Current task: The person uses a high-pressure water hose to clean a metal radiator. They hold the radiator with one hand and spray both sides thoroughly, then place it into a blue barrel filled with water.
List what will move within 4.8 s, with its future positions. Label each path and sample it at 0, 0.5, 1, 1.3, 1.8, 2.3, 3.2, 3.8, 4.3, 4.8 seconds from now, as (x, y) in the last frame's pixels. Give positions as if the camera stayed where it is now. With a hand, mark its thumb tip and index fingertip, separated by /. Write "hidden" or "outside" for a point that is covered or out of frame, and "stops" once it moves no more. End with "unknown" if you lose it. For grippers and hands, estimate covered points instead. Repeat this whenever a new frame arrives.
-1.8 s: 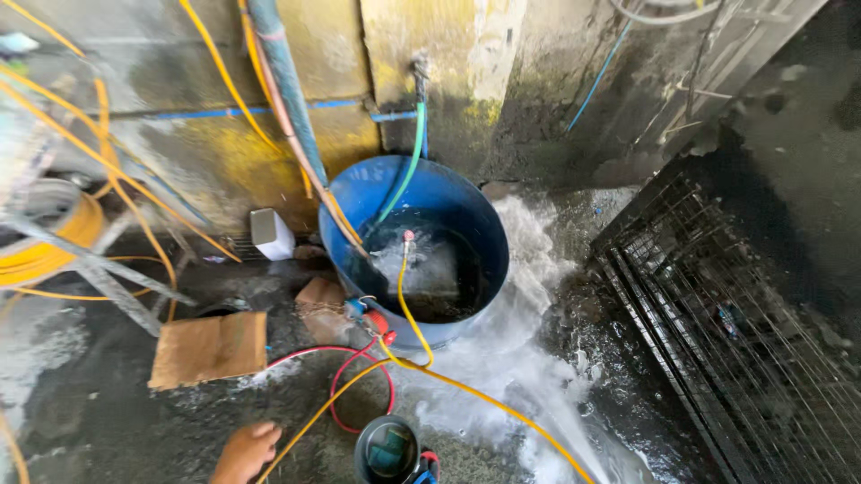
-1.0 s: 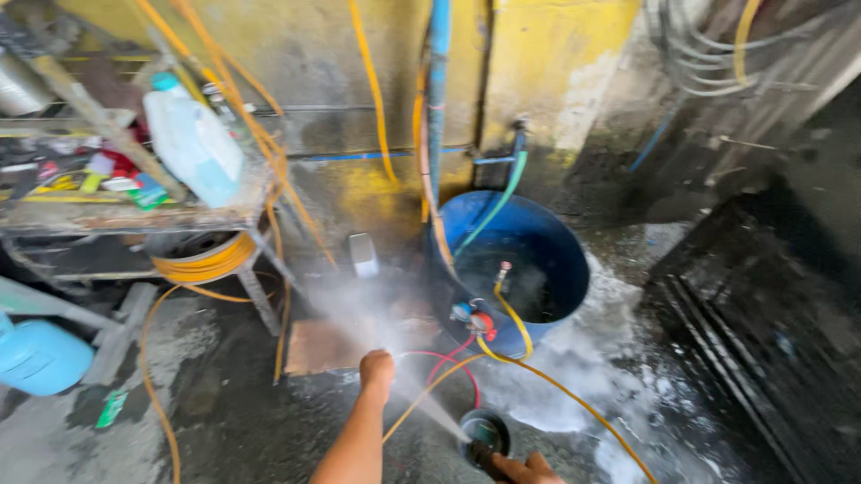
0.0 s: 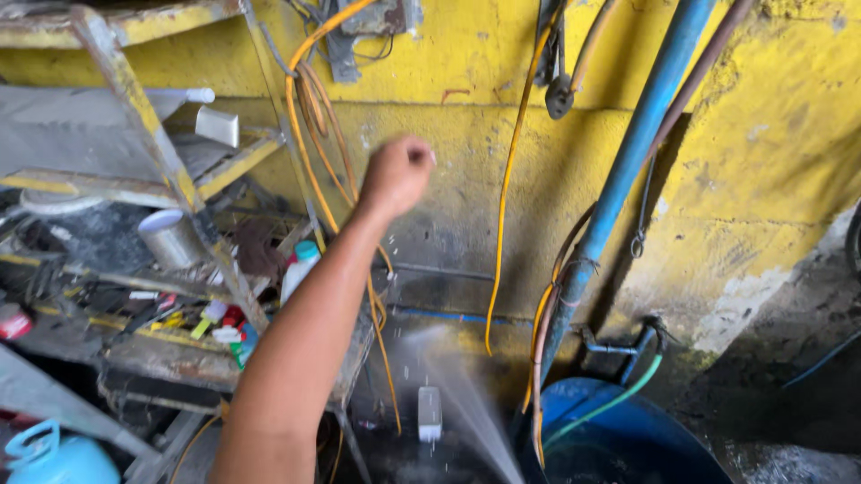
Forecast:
spray nozzle on yellow pressure hose: hidden hidden hidden (483, 432) (472, 444) (440, 405) (454, 418) (406, 441) (434, 452) (452, 453)
left hand: (426, 158)/(425, 158) outside unknown

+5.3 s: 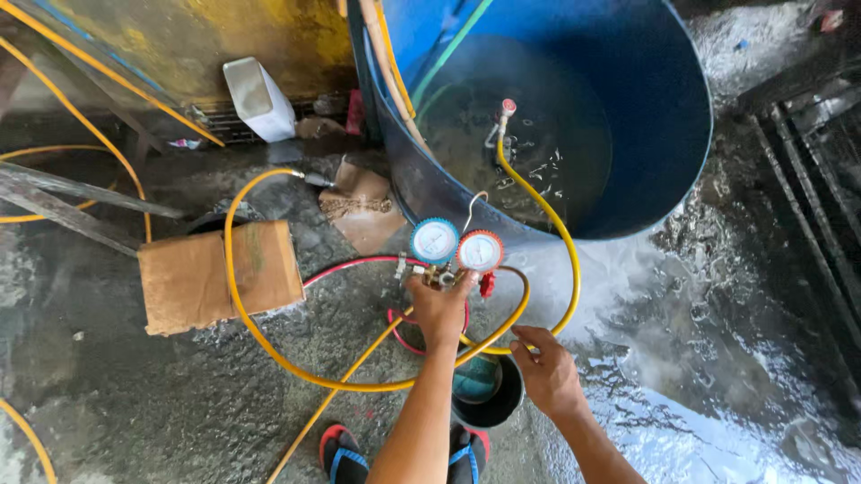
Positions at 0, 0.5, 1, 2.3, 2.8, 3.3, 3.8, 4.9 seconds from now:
red and blue manifold gauge set: (455, 257) (448, 266) (453, 266) (481, 201) stops
small metal radiator core: hidden hidden (507, 204) (507, 204) (512, 212) (532, 185) (524, 168) (526, 168)
left hand: (474, 273)/(435, 271) (467, 284)/(429, 276) (462, 292)/(439, 279) (398, 151)/(384, 165) (402, 134)/(380, 156) (411, 134)/(376, 152) (413, 137)/(380, 157) (415, 139)/(382, 161)
right hand: (516, 344)/(518, 327) (533, 334)/(533, 316) (581, 230)/(593, 242) (573, 244)/(582, 247) (527, 213)/(521, 225) (529, 173)/(554, 181) (511, 157)/(538, 149) (517, 153)/(543, 150)

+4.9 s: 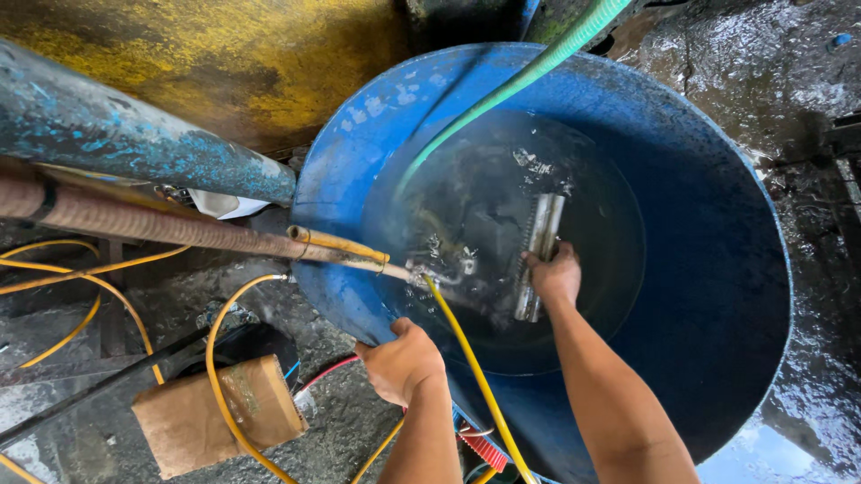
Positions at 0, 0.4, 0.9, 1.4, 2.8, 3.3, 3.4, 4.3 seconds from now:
small metal radiator core: (537, 257) (554, 256) (568, 258) (544, 257) (590, 258) (588, 267) (592, 272) (583, 254)
yellow charging hose with red coupler: (478, 374) (510, 372) (547, 376) (478, 368) (587, 378) (585, 353) (582, 353) (636, 377)
right hand: (524, 255)/(555, 245) (546, 256)/(571, 253) (555, 279)/(577, 278) (515, 279)/(558, 276) (568, 290)/(585, 287) (505, 314)/(514, 318) (504, 312)/(513, 317) (523, 320)/(523, 312)

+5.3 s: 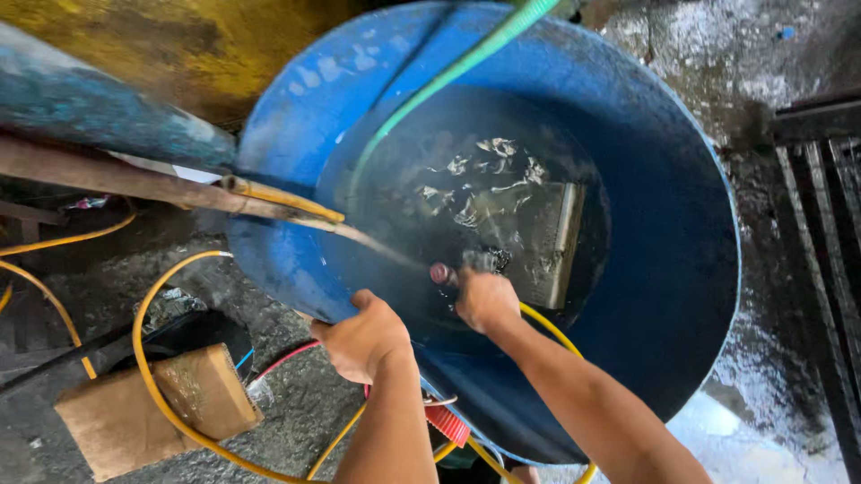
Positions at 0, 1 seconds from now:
small metal radiator core: (535, 243) (552, 257)
yellow charging hose with red coupler: (558, 335) (593, 483)
right hand: (462, 297)/(468, 282) (490, 302)/(502, 291)

